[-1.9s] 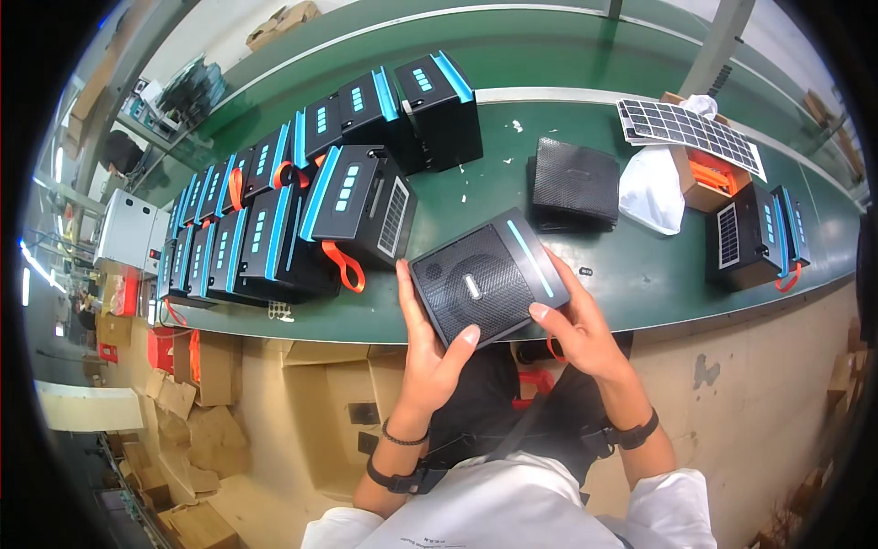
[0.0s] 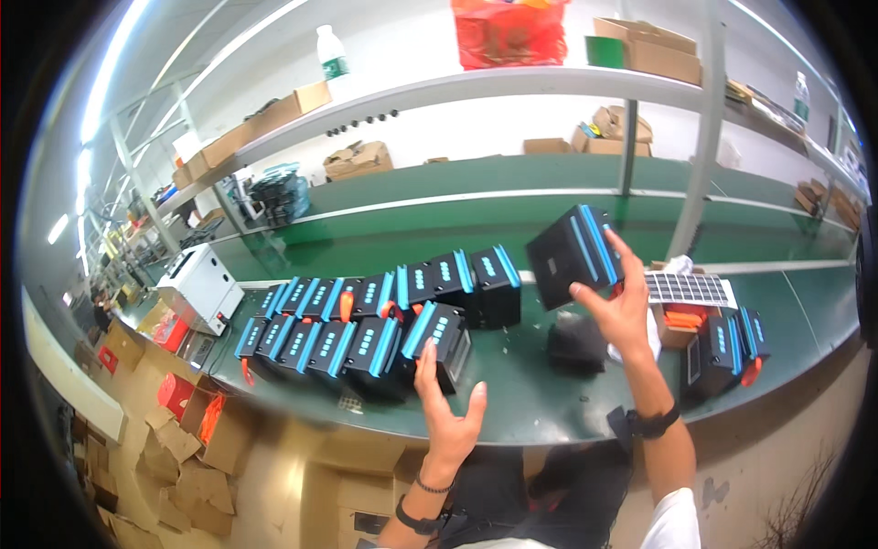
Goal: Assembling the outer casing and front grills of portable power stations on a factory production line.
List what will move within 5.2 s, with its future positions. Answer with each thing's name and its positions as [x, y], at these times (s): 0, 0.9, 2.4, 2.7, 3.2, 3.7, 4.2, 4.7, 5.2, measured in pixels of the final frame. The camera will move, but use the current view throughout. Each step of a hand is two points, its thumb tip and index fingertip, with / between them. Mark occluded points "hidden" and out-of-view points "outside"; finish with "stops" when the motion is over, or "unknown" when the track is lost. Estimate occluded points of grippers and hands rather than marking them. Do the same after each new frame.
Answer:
black and blue power station with front grill: [573, 257] [548, 262] stops
black and blue power station with exposed speaker: [439, 346] [464, 354] stops
black mesh grill: [576, 340] [576, 340] [569, 476] [562, 495] [559, 496] [560, 490] [601, 444] [649, 373] [649, 373]
left hand: [480, 389]/[430, 345] [457, 388]/[408, 350] [551, 453]/[555, 460] [546, 475]/[547, 485] [540, 475]/[542, 484] [547, 474]/[555, 474] [546, 464]/[542, 437] [432, 388]/[394, 356] [462, 368]/[430, 328]
right hand: [580, 290]/[613, 232] [580, 316]/[590, 291] [579, 462]/[579, 448] [575, 482]/[574, 472] [576, 487]/[571, 474] [575, 477]/[575, 465] [626, 438]/[630, 424] [599, 385]/[621, 349] [582, 366]/[593, 302]

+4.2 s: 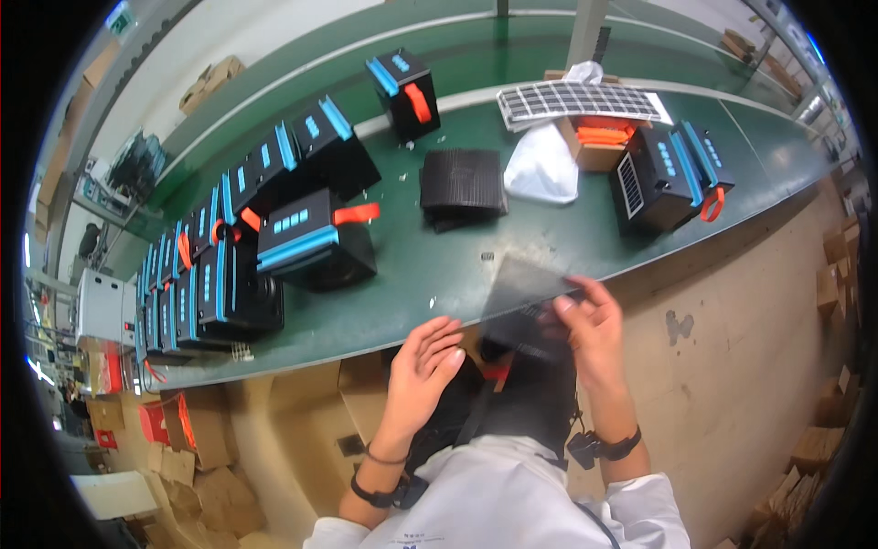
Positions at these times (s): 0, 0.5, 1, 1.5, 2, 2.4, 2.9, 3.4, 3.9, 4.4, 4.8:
black and blue power station with exposed speaker: [317, 242] [317, 242] [314, 245] [311, 253] [338, 267] [356, 260] [359, 256] [359, 248] [361, 252] [366, 256] [365, 261]
black mesh grill: [530, 307] [570, 208] stops
black mesh grill: [462, 183] [462, 183] [461, 178] [455, 171] [473, 263] [422, 304] [403, 292] [376, 287] [372, 281] [372, 287] [374, 290]
left hand: [459, 356]/[447, 319] [287, 301]/[234, 282] [311, 264]/[264, 228] [307, 268]/[257, 230] [306, 267]/[285, 248] [337, 259]/[299, 231] [312, 258]/[297, 229] [307, 266]/[295, 230] [320, 274]/[298, 232] [335, 286]/[299, 234] [332, 285]/[300, 234]
right hand: [559, 303]/[561, 280] [502, 235]/[521, 181] [474, 213]/[467, 127] [461, 229]/[472, 130] [496, 284]/[491, 243] [455, 299]/[441, 271] [440, 312]/[429, 261] [409, 271]/[407, 231] [397, 265]/[396, 225] [404, 268]/[409, 234] [400, 250]/[398, 205]

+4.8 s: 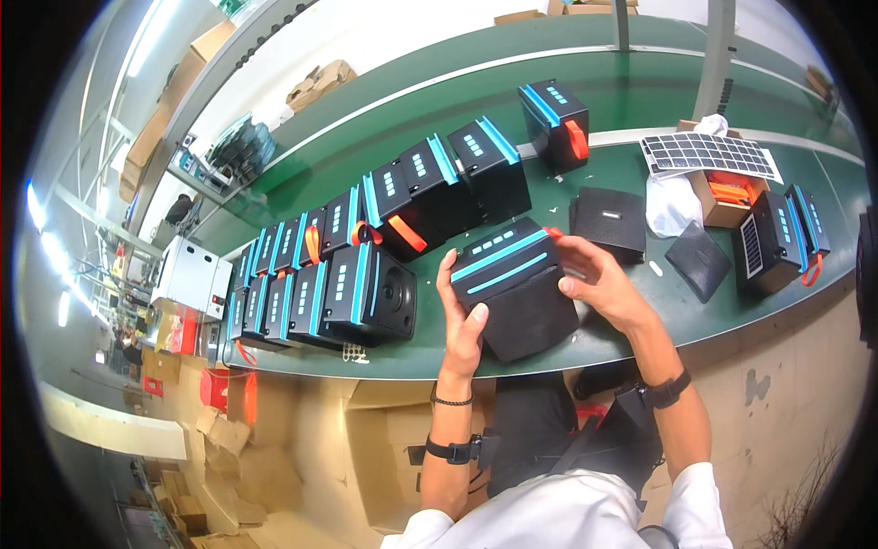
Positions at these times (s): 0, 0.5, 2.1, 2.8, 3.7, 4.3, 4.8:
black and blue power station with exposed speaker: [514, 285] [542, 305] [549, 327] [556, 308] [559, 319] [560, 319] [557, 305]
black mesh grill: [527, 317] [555, 343] [561, 339] [565, 344] [579, 350] [582, 347] [576, 339]
left hand: [488, 307]/[454, 249] [516, 340]/[469, 273] [502, 353]/[484, 312] [553, 349]/[493, 283] [561, 371]/[490, 299] [563, 370]/[492, 295] [565, 343]/[502, 271]
right hand: [557, 283]/[554, 236] [569, 314]/[568, 252] [584, 356]/[612, 271] [576, 339]/[607, 255] [585, 343]/[607, 270] [586, 335]/[607, 272] [580, 338]/[605, 263]

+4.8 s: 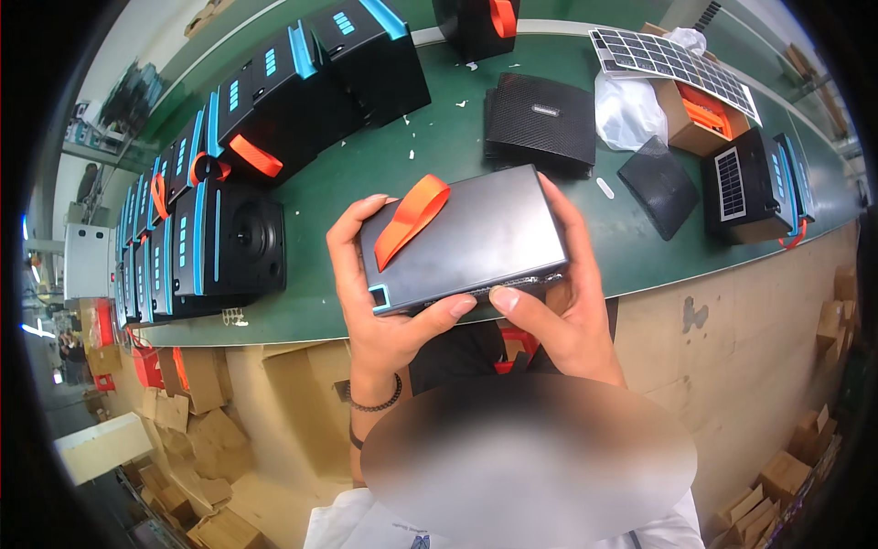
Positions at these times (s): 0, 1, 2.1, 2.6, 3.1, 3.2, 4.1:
black and blue power station with exposed speaker: [464, 239] [460, 239] [465, 246] [362, 233] [321, 225] [309, 194] [309, 194]
black mesh grill: [494, 294] [491, 292] [485, 290] [457, 414] [540, 252] [544, 249] [529, 208]
left hand: [478, 300]/[376, 194] [469, 303]/[374, 196] [404, 238]/[373, 177] [309, 152]/[269, 144] [338, 136]/[268, 134] [336, 123]/[264, 111] outside
right hand: [499, 294]/[538, 179] [494, 302]/[528, 164] [501, 307]/[504, 287] [481, 415]/[474, 403] [526, 327]/[527, 280] [538, 322]/[549, 256] [537, 275]/[531, 183]

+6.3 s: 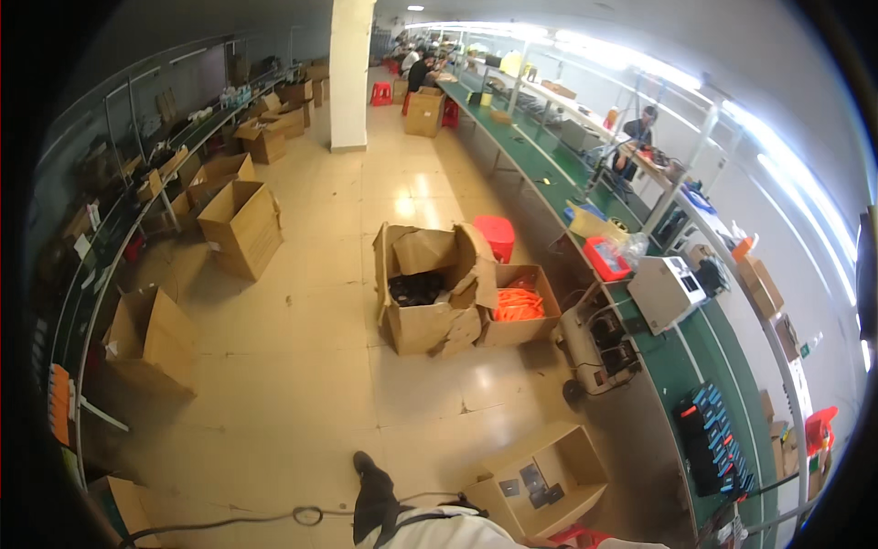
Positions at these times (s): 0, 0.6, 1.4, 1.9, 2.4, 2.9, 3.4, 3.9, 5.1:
small hammer with black handle: hidden hidden hidden hidden [579, 206] [579, 206] [579, 206] [589, 228] [418, 163]
left hand: [61, 364]/[69, 279] [226, 183]/[229, 177] [288, 213]/[290, 219] [332, 147]/[331, 154] [380, 142]/[383, 148] [432, 158]/[431, 158] [484, 171]/[484, 171] [471, 155]/[471, 155] [490, 182]/[491, 186]
right hand: [519, 519]/[521, 511] [413, 403]/[415, 407] [359, 218]/[361, 224] [368, 163]/[367, 166] [402, 148]/[401, 151] [454, 155]/[453, 160] [543, 208]/[546, 211] [579, 241]/[584, 245] [417, 178]/[418, 175]

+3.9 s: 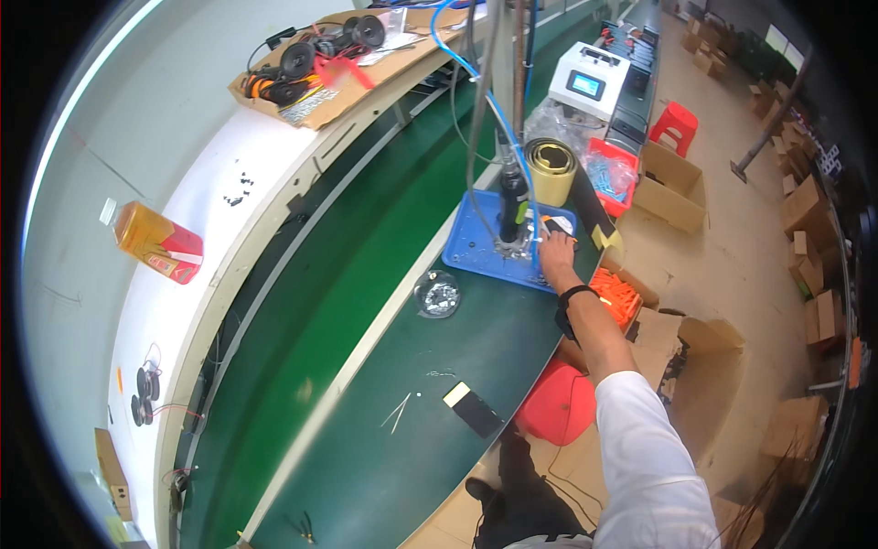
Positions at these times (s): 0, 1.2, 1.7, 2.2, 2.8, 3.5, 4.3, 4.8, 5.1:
small hammer with black handle: [553, 228] outside [670, 537] [708, 513] [798, 420] [835, 250] [773, 162] [736, 118] [714, 99]
long black cable: hidden hidden hidden hidden [820, 341] [819, 213] hidden hidden hidden
left hand: outside [462, 498]/[462, 492] [582, 500]/[579, 498] [731, 456]/[730, 460] [832, 278]/[830, 282] [779, 205]/[777, 207] [745, 229]/[740, 234] [731, 168]/[727, 167] [717, 145]/[715, 141]
right hand: [542, 250]/[543, 238] [602, 548]/outside outside [689, 534]/[687, 534] [781, 435]/[779, 439] [823, 267]/[825, 268] [774, 181]/[772, 183] [739, 135]/[737, 136] [724, 119]/[723, 119]

